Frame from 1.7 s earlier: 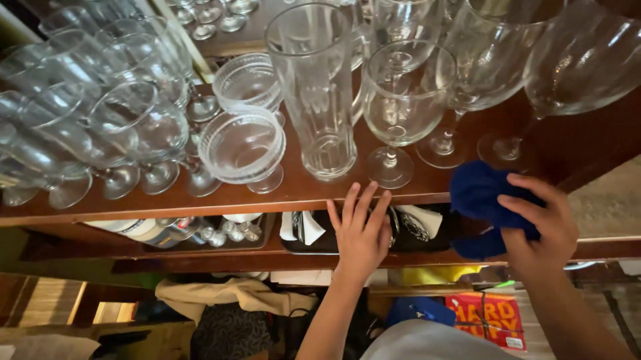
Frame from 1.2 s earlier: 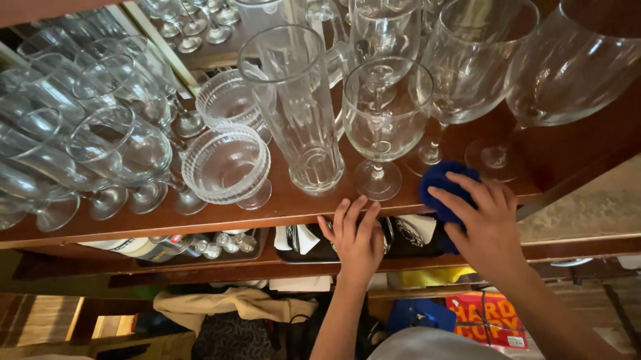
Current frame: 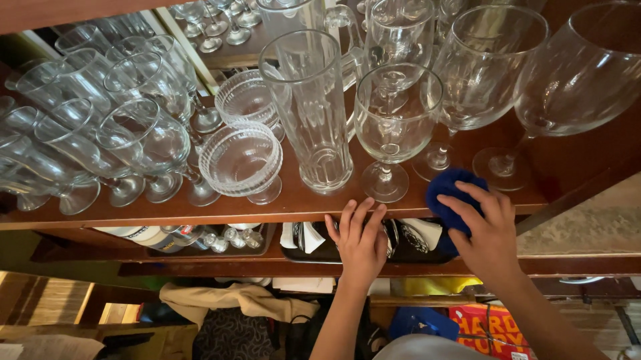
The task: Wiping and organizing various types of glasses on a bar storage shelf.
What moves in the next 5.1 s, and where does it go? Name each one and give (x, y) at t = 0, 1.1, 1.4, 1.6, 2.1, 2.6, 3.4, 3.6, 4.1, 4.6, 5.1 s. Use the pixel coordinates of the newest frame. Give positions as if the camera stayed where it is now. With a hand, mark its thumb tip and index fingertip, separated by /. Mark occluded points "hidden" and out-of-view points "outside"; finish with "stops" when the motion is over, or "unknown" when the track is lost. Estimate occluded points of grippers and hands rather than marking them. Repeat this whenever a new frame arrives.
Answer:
blue cloth: (454, 198) (468, 203) (424, 210) (435, 221) (435, 209) (500, 216) (470, 217) (464, 220) (470, 224) stops
medium tall wine glass: (479, 82) (479, 82) (479, 82) (479, 82) (479, 82) (479, 82) (479, 82) (479, 82) (477, 92) (477, 94) (479, 103)
left hand: (378, 228)/(382, 207) (378, 228)/(380, 206) (377, 228)/(379, 207) (376, 228)/(379, 207) (378, 229)/(381, 208) (379, 230)/(382, 208) (383, 226)/(383, 200) (389, 227)/(387, 196) (402, 222)/(402, 180) (403, 219)/(396, 176) (400, 221)/(393, 178)
right hand: (454, 227)/(443, 199) (474, 232)/(456, 203) (437, 237)/(418, 208) (451, 246)/(429, 220) (444, 240)/(426, 208) (507, 243)/(489, 209) (479, 224)/(461, 177) (465, 214)/(444, 156) (461, 202)/(439, 152) (460, 203)/(437, 156) (478, 221)/(465, 174)

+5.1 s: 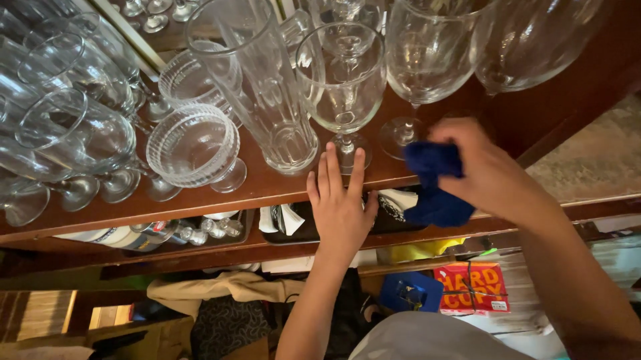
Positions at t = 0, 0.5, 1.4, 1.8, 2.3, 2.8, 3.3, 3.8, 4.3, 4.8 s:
blue cloth: (436, 182) (393, 195) (274, 223) (336, 232) (375, 242) (390, 242) (399, 229) (460, 277) (414, 183) (437, 187)
left hand: (371, 192)/(359, 149) (343, 212)/(332, 185) (291, 248)/(269, 231) (353, 291)/(318, 226) (360, 247)/(350, 218) (352, 254)/(349, 221) (315, 271)/(334, 244) (347, 244)/(330, 233) (409, 178)/(377, 160) (439, 206)/(431, 175)
right hand: (445, 184)/(428, 138) (386, 199)/(389, 178) (276, 232)/(263, 212) (364, 266)/(334, 231) (444, 213)/(430, 185) (420, 219)/(410, 211) (461, 210)/(454, 172) (491, 202)/(494, 162) (472, 215)/(462, 142) (438, 224)/(472, 160)

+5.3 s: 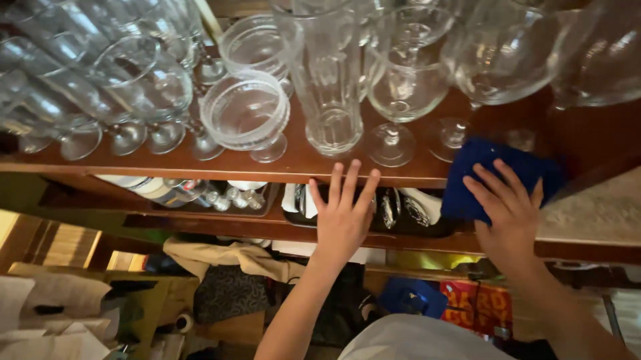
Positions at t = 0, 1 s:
blue cloth: (496, 180) (482, 187)
right hand: (490, 211)/(477, 176) (484, 224)/(461, 187)

